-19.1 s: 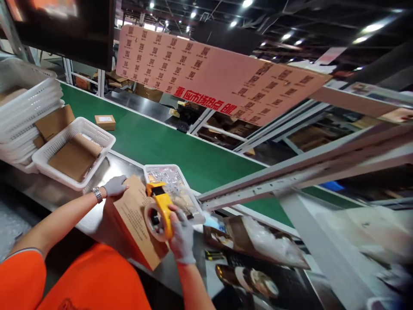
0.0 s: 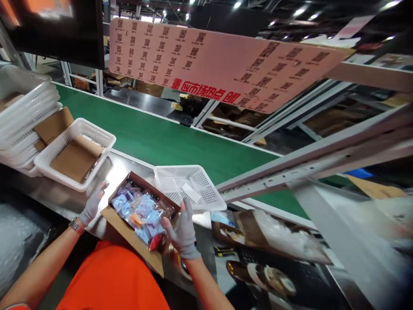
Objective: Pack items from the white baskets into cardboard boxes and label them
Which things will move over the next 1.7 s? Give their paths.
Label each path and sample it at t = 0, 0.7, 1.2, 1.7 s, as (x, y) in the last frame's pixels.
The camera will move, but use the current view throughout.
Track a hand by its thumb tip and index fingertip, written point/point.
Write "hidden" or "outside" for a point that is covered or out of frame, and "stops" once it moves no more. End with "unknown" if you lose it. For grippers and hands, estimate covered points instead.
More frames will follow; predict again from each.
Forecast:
bunch of plastic-wrapped items: (142, 213) (131, 217) (146, 208) (146, 208)
left hand: (105, 191)/(108, 183) (123, 234)/(131, 213) unknown
right hand: (164, 217)/(174, 199) (126, 213)/(127, 202) (153, 211)/(149, 202) unknown

